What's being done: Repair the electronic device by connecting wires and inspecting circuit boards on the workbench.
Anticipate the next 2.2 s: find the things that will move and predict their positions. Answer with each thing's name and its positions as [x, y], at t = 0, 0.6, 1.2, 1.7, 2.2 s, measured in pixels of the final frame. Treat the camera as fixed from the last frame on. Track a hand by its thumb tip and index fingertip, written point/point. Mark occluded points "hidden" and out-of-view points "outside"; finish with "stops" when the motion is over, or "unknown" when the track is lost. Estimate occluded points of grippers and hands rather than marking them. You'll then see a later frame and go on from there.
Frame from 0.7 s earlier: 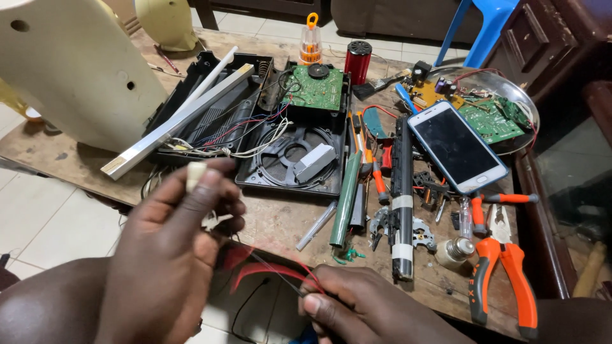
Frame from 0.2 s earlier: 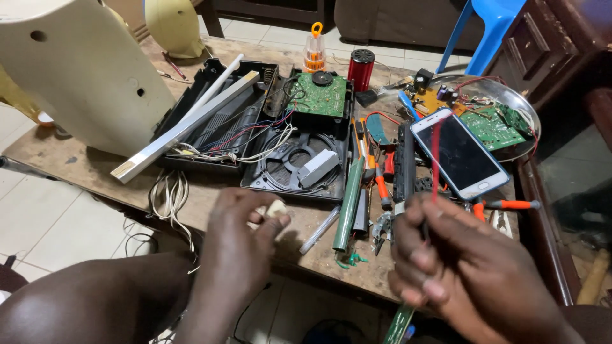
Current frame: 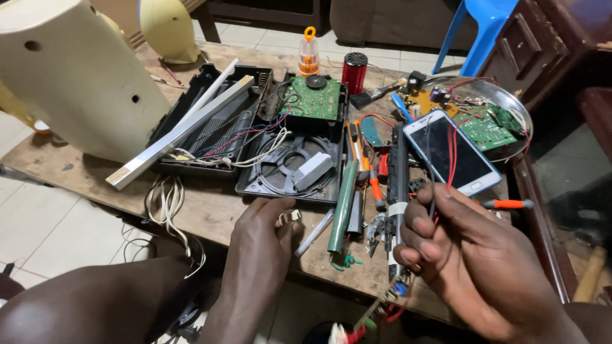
small white plastic connector: [289, 218] [306, 212] [301, 213] stops
red and black wires with small circuit board: [430, 218] [436, 217] [397, 221] [300, 262] [267, 284]
left hand: [293, 223]/[292, 198] [316, 228]/[316, 223] [344, 233]/[361, 231] [291, 206]/[310, 257] [202, 179]/[226, 215]
right hand: [439, 192]/[423, 200] [442, 188]/[429, 196] [397, 217]/[382, 227] [304, 298]/[287, 297] [280, 304]/[271, 316]

